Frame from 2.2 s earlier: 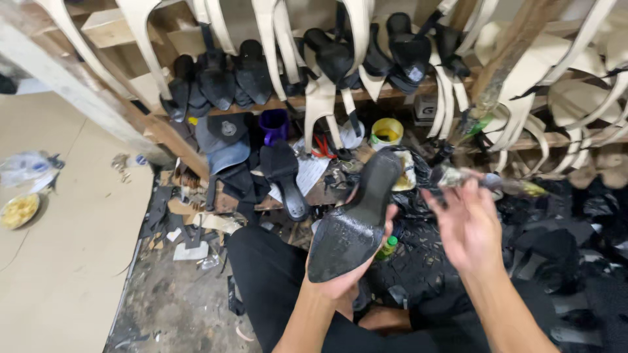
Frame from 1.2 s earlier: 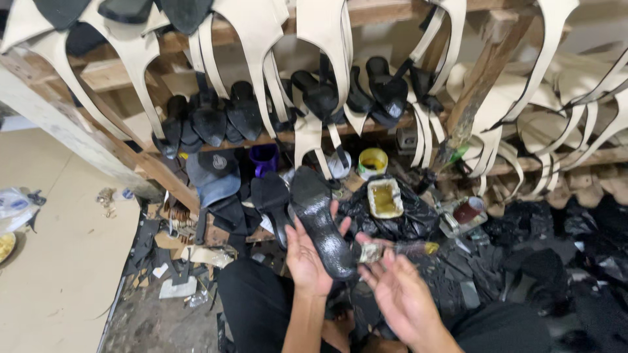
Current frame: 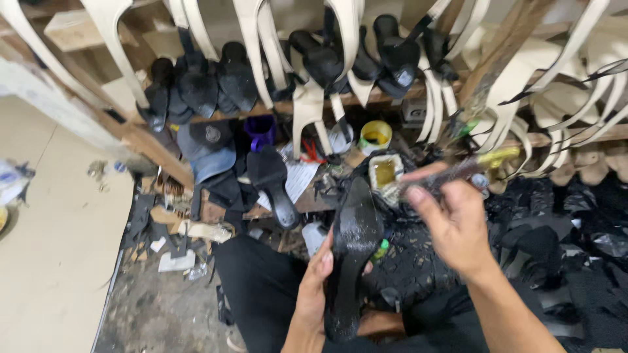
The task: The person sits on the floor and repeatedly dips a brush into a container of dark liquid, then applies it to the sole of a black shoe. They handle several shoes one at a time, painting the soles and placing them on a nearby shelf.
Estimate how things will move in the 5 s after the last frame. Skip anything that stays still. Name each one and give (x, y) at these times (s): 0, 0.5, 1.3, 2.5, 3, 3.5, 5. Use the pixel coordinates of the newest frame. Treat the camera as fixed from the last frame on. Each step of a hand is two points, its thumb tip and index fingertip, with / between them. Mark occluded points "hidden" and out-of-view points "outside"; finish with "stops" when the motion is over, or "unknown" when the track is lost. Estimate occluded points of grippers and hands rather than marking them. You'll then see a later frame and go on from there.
black pointed shoe sole: (351, 257) (365, 261) (359, 264) (353, 260) (351, 254) (334, 246) outside
glue brush with yellow-tipped handle: (451, 174) (437, 192) (421, 248) (404, 244) (403, 218) (426, 245) (440, 221)
left hand: (328, 256)/(344, 221) (345, 266)/(359, 227) (338, 255)/(355, 219) (332, 242)/(349, 211) (331, 237)/(349, 207) (311, 227)/(327, 220) outside
right hand: (412, 191)/(406, 183) (401, 202)/(398, 188) (382, 246)/(379, 230) (372, 259)/(367, 245) (382, 219)/(380, 207) (397, 267)/(388, 255) (455, 210)/(427, 195)

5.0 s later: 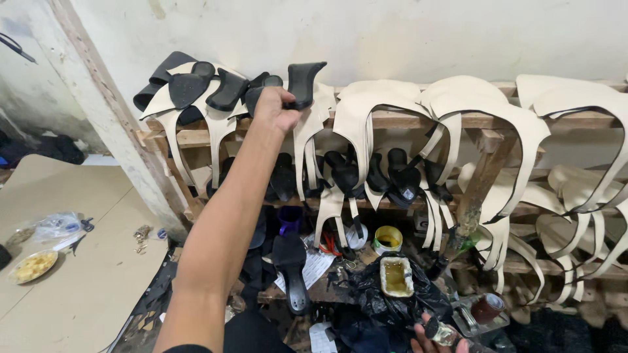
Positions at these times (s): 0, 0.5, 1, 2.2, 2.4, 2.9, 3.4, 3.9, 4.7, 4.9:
black pointed shoe sole: (301, 85) (303, 98) (303, 98) hidden hidden hidden hidden hidden hidden hidden
glue brush with yellow-tipped handle: (453, 339) (450, 345) outside outside (462, 333) (418, 277) (425, 276) (429, 346) outside outside
black pointed shoe sole: (291, 268) (291, 268) (291, 268) (294, 265) (294, 280) (280, 327) (310, 334) (359, 306) (365, 305) (365, 302)
left hand: (294, 89)/(295, 80) (276, 118)/(280, 115) (295, 277)/(283, 261) (299, 272)/(287, 260) (277, 305)/(291, 290) (256, 344)/(276, 323) (286, 347)/(304, 331) (341, 319)/(360, 297) (347, 319)/(365, 293) (348, 318)/(367, 292)
right hand: (468, 328)/(439, 308) (461, 333)/(436, 319) (455, 352)/(437, 343) outside/(432, 347) (446, 326)/(437, 325) (403, 286)/(411, 287) (418, 282)/(426, 283) (394, 330)/(397, 314) (388, 340)/(389, 323) (387, 339)/(389, 322)

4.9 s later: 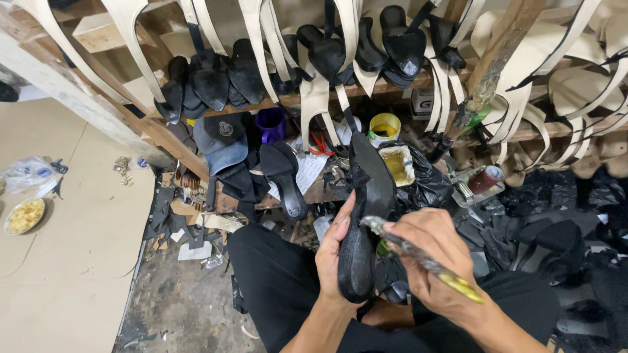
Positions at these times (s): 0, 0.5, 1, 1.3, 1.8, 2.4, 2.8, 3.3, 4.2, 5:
glue brush with yellow-tipped handle: (423, 258) (425, 265) (425, 265) (419, 286) (421, 274) (414, 305) (419, 305) (416, 301) (470, 170) (420, 164)
black pointed shoe sole: (365, 218) (368, 215) (370, 212) (367, 208) (371, 209) (373, 210) (384, 219) (388, 220) (367, 219) (332, 267)
left hand: (345, 222)/(363, 190) (347, 219)/(365, 188) (346, 215)/(365, 185) (342, 212)/(363, 179) (345, 211)/(365, 180) (348, 211)/(371, 181) (359, 215)/(390, 189) (364, 216)/(395, 191) (315, 192)/(369, 187) (301, 238)/(329, 227)
right hand: (391, 239)/(393, 224) (384, 253)/(386, 237) (382, 255)/(385, 237) (377, 277)/(376, 259) (379, 265)/(380, 248) (376, 288)/(372, 270) (390, 295)/(376, 274) (385, 282)/(374, 261) (463, 176)/(444, 176) (398, 173)/(409, 172)

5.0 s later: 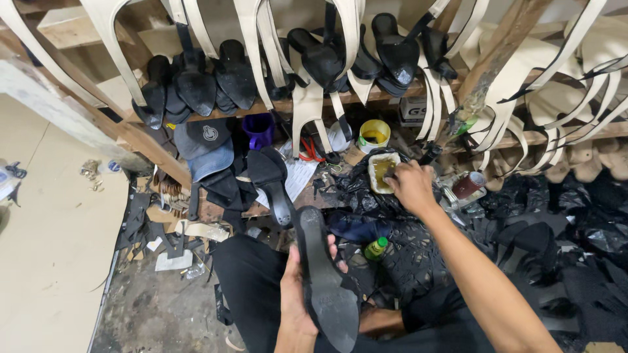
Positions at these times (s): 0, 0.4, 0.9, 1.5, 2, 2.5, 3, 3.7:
glue brush with yellow-tipped handle: (407, 171) (416, 168) (439, 231) (433, 254) (408, 266) (408, 252) (392, 214) (407, 163)
black pointed shoe sole: (324, 278) (342, 266) (376, 261) (374, 268) (368, 266) (359, 263) (347, 263) (331, 271)
left hand: (292, 249)/(320, 236) (311, 242)/(346, 231) (348, 247)/(366, 224) (350, 253)/(360, 229) (339, 244)/(360, 222) (328, 237)/(358, 227) (317, 231)/(352, 231) (308, 249)/(341, 242)
right hand: (386, 179)/(396, 179) (404, 180)/(414, 179) (401, 220)/(407, 204) (391, 232)/(398, 218) (376, 249)/(381, 233) (380, 250)/(377, 234) (385, 223)/(378, 214) (393, 173)/(403, 172)

